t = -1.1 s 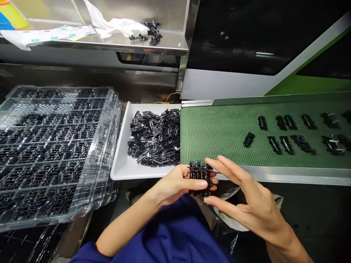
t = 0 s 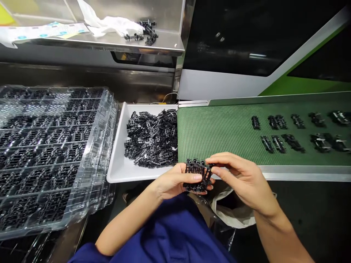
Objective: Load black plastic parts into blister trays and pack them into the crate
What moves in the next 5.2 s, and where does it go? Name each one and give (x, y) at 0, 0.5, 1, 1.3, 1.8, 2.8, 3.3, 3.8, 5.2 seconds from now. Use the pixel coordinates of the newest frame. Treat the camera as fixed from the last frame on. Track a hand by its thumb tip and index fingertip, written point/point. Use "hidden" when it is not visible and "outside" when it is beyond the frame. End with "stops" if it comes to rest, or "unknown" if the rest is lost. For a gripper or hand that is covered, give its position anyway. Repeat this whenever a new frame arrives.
stack of black plastic parts: (196, 175) (196, 176) (197, 171) (187, 163) (186, 164) (187, 172) (187, 171) (191, 178) outside
black plastic part: (256, 123) (256, 123) (256, 123) (246, 118) (192, 168) hidden hidden hidden hidden
left hand: (204, 178)/(209, 175) (204, 180)/(210, 174) (211, 181)/(211, 172) (200, 169)/(200, 159) (198, 169)/(200, 160) (199, 182)/(200, 170) (199, 183)/(200, 169) (205, 191)/(205, 175) outside/(10, 215)
right hand: (212, 168)/(205, 163) (201, 192)/(203, 156) (232, 135)/(233, 129) (245, 122)/(246, 119) (200, 177)/(200, 163) (204, 184)/(202, 173) (202, 184)/(198, 174) (205, 178)/(201, 169) outside

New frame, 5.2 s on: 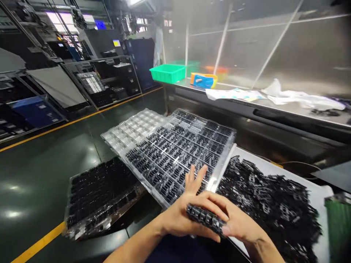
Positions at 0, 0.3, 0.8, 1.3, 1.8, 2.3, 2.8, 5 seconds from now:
stack of black plastic parts: (206, 219) (157, 150) (166, 122) hidden hidden hidden hidden hidden
left hand: (227, 254)/(228, 214) (163, 158)/(168, 135) (162, 121)/(164, 119) (166, 124)/(171, 122) (172, 128)/(175, 122) (171, 126)/(176, 121) (171, 123)/(176, 121) outside
right hand: (224, 233)/(195, 206) (159, 145)/(159, 147) (165, 123)/(169, 121) (162, 130)/(170, 122) (164, 129)/(168, 119) (166, 132)/(173, 127) (165, 132)/(171, 126) unknown

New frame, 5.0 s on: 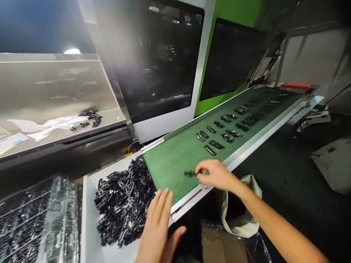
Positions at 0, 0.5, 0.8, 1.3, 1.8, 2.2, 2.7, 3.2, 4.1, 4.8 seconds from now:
stack of black plastic parts: (191, 174) (181, 185) (165, 221) outside outside (152, 253) (180, 186) (187, 181) (187, 179) (185, 184)
black plastic part: (211, 150) (207, 149) (166, 245) outside hidden hidden hidden hidden hidden hidden
black plastic part: (201, 137) (201, 137) (201, 137) (201, 137) (201, 137) (201, 137) (199, 137) (192, 180) hidden hidden
black plastic part: (204, 134) (204, 134) (204, 134) (204, 134) (204, 134) (204, 134) (204, 134) (204, 134) (202, 135) (192, 181)
left hand: (176, 219)/(175, 194) (178, 178)/(191, 177) (162, 210)/(178, 210) outside outside (152, 253)/(168, 234) (181, 179)/(183, 178) (192, 181)/(193, 178) (189, 175)/(192, 173) (187, 182)/(190, 180)
right hand: (200, 176)/(196, 176) (211, 154)/(211, 153) (186, 224)/(180, 233) outside outside outside/(140, 239) (198, 141)/(200, 141) (196, 188)/(185, 171) (201, 138)/(201, 134) (194, 187)/(188, 177)

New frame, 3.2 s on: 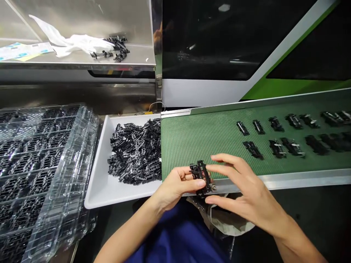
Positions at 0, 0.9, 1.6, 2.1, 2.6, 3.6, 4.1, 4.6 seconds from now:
stack of black plastic parts: (200, 178) (200, 175) (195, 179) (196, 182) (200, 181) (201, 187) (196, 189) (195, 182)
black plastic part: (242, 129) (243, 126) (204, 176) hidden hidden hidden hidden hidden
black plastic part: (250, 148) (250, 148) (250, 148) (250, 148) (250, 148) (209, 184) hidden hidden
black plastic part: (256, 151) (256, 151) (256, 151) (256, 151) (256, 151) (256, 151) (256, 151) (244, 147)
left hand: (208, 184)/(210, 178) (207, 173)/(210, 170) (200, 181)/(204, 177) (198, 182)/(210, 180) (208, 184)/(213, 179) (211, 191)/(217, 188) (205, 194)/(210, 186) (205, 183)/(208, 176)
right hand: (208, 193)/(204, 166) (241, 128)/(244, 124) (206, 189)/(204, 176) (206, 193)/(210, 161) (205, 193)/(206, 159) (215, 182)/(210, 174) (202, 205)/(199, 170) (246, 154)/(249, 155)

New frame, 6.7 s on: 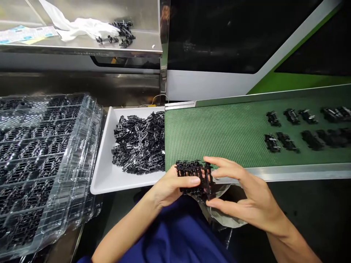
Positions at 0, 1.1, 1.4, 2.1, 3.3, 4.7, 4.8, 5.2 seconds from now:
stack of black plastic parts: (193, 179) (195, 188) (201, 185) (199, 178) (123, 205) outside outside outside
black plastic part: (272, 142) (272, 142) (275, 139) (230, 185) hidden hidden hidden hidden
left hand: (203, 181)/(208, 171) (204, 194)/(212, 185) (214, 193)/(215, 181) (214, 191)/(215, 179) (136, 217)/(141, 194) outside outside outside
right hand: (212, 198)/(211, 176) (207, 207)/(207, 177) (259, 146)/(261, 143) (245, 185)/(233, 188) (140, 192)/(133, 175) outside outside outside

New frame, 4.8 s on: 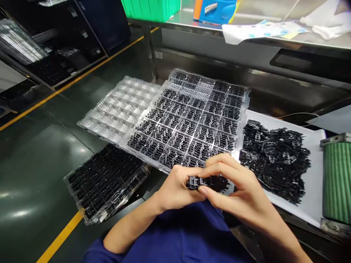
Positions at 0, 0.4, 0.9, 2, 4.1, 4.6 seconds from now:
stack of black plastic parts: (206, 183) (209, 183) (208, 166) (212, 179) hidden hidden
left hand: (211, 193)/(202, 194) (213, 196)/(206, 194) (225, 179)/(222, 168) (218, 191)/(217, 187) unknown
right hand: (203, 184)/(201, 179) (207, 186)/(205, 179) (271, 155)/(278, 161) (208, 180)/(206, 173) (191, 96)/(196, 86) (323, 138)/(330, 130)

